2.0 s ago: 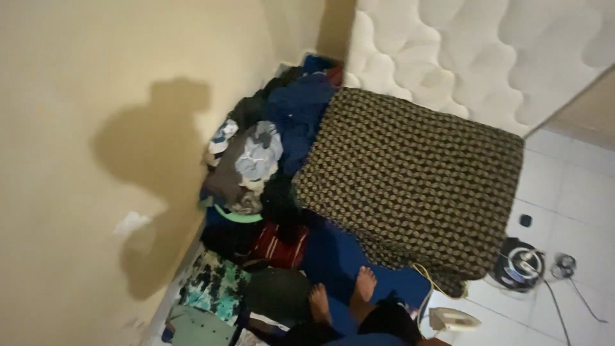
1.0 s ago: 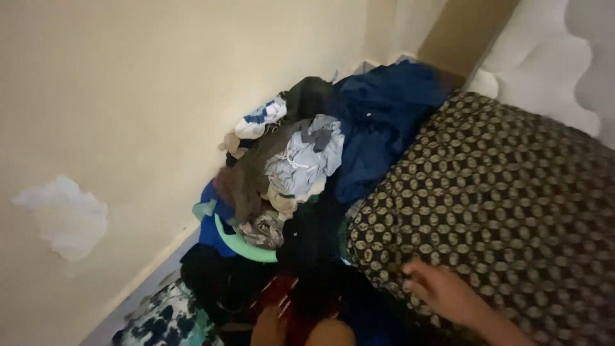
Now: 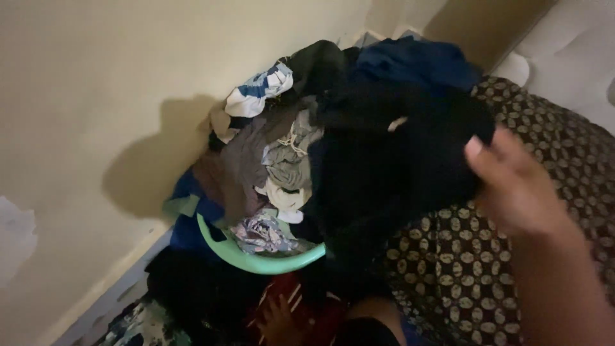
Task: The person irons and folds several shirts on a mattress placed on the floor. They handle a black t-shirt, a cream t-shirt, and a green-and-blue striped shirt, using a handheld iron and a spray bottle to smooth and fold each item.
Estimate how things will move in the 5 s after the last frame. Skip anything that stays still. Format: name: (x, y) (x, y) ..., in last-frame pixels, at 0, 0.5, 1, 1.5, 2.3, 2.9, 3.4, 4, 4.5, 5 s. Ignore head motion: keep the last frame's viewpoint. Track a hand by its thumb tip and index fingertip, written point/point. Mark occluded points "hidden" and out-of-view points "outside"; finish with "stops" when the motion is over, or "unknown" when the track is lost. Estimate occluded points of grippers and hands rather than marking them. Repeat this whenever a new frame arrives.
black shorts with white logo: (404, 154) (441, 195) (470, 238) (424, 216) (256, 198) (161, 333) outside outside (493, 250) outside
black t-shirt: hidden hidden hidden (410, 254) (403, 242) (350, 188) (292, 153) (293, 176) stops
left hand: (315, 319)/(282, 296) (370, 277)/(362, 267) (426, 249)/(421, 243) (361, 190)/(355, 188) (248, 233)/(251, 219) outside outside outside (472, 135)/(524, 153) outside
right hand: (468, 143)/(471, 147) (523, 179)/(520, 205) (611, 265)/(587, 252) (604, 323)/(595, 299) (528, 282)/(517, 268) (408, 41)/(419, 26) (393, 177)/(388, 135) (401, 252)/(386, 177) outside/(604, 239) outside

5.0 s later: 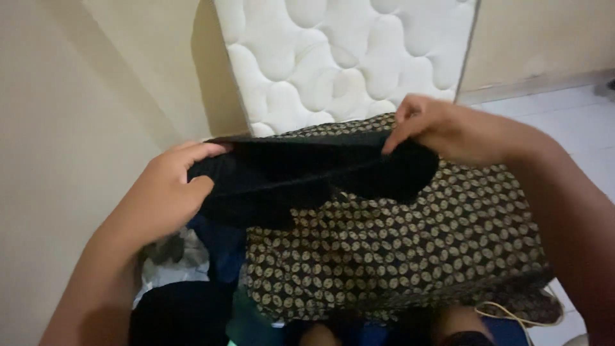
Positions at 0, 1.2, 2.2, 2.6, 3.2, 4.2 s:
black shorts with white logo: (307, 178) (367, 198) (371, 196) (374, 208) stops
spray bottle with pink nozzle: hidden hidden hidden hidden outside (477, 254)
left hand: (198, 180)/(230, 151) (315, 165)/(310, 164) (350, 238)/(335, 238) (300, 245)/(303, 246) (282, 255)/(269, 252) (290, 258)/(287, 254)
right hand: (411, 132)/(386, 153) (391, 151)/(396, 153) (393, 226)/(397, 207) (395, 254)/(388, 242) outside (458, 231)/(444, 209)

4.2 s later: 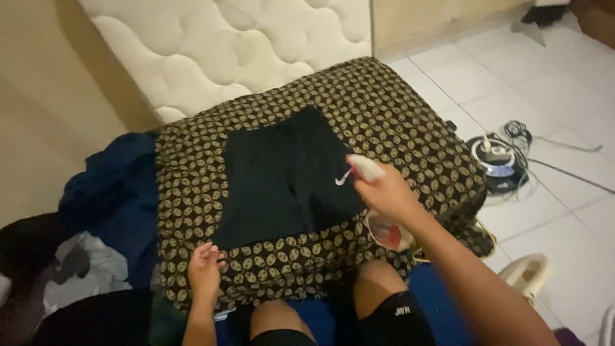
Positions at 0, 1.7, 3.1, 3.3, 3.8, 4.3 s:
black shorts with white logo: (286, 181) (286, 181) (271, 140) (284, 194) stops
spray bottle with pink nozzle: (379, 202) hidden hidden hidden (452, 321) (381, 210)
left hand: (213, 248)/(213, 244) (251, 223)/(252, 213) (207, 196)/(220, 162) (255, 286)/(265, 275) (287, 254)/(274, 228) (285, 254)/(277, 229)
right hand: (360, 182)/(347, 161) (467, 248)/(463, 223) (368, 153)/(361, 147) (410, 260)/(405, 252) (436, 317)/(452, 293) (363, 181)/(352, 163)

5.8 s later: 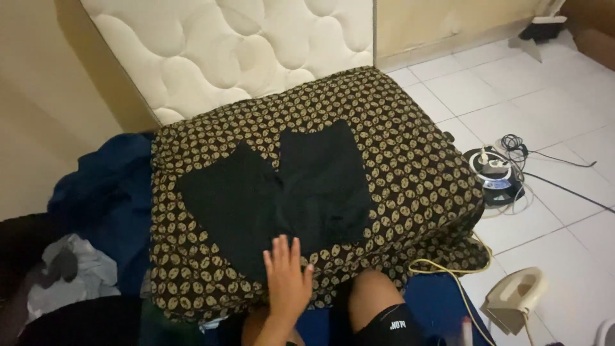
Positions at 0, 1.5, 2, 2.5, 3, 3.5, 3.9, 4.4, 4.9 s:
black shorts with white logo: (282, 200) (243, 216) (250, 231) (240, 223) (248, 218) (342, 277) (466, 338) outside outside
spray bottle with pink nozzle: (467, 333) hidden hidden hidden hidden hidden hidden outside outside
left hand: (312, 264)/(298, 237) (260, 274)/(242, 279) (250, 280)/(241, 276) (212, 246)/(220, 239) (234, 250)/(208, 249) (313, 300)/(311, 285) (409, 320)/(393, 313) outside outside
right hand: (462, 335)/(465, 311) (246, 235)/(233, 216) (302, 251)/(298, 246) (274, 187)/(275, 201) (281, 213)/(296, 192) (387, 265)/(384, 246) outside/(560, 334) outside outside

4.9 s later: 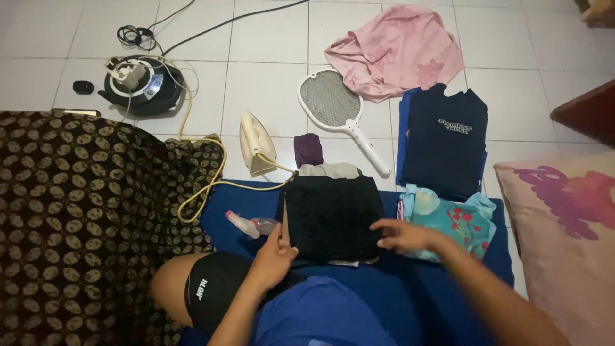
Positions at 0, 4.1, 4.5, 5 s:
left hand: (295, 247)/(281, 222) outside outside outside
right hand: (382, 243)/(371, 227) outside outside outside

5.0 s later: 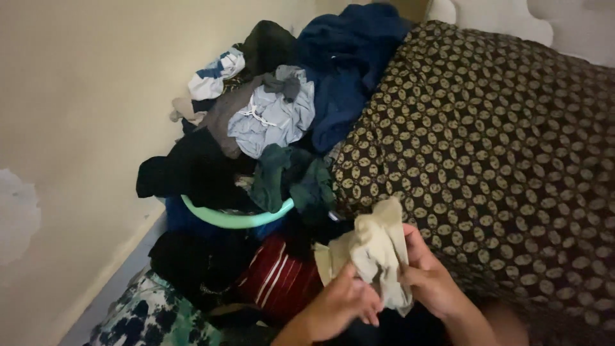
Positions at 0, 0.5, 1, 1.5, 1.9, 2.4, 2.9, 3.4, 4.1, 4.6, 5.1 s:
cream t-shirt: (373, 255) (411, 249) (472, 236) outside outside (562, 230) outside outside outside outside outside
left hand: (376, 290)/(372, 258) (337, 215)/(330, 220) (475, 158)/(445, 121) (508, 123)/(456, 87) outside (610, 36)/(601, 36) (562, 159)/(534, 144) outside outside outside outside
right hand: (398, 277)/(390, 235) (523, 227)/(525, 225) outside/(578, 282) outside outside (580, 339)/(559, 285) outside unknown

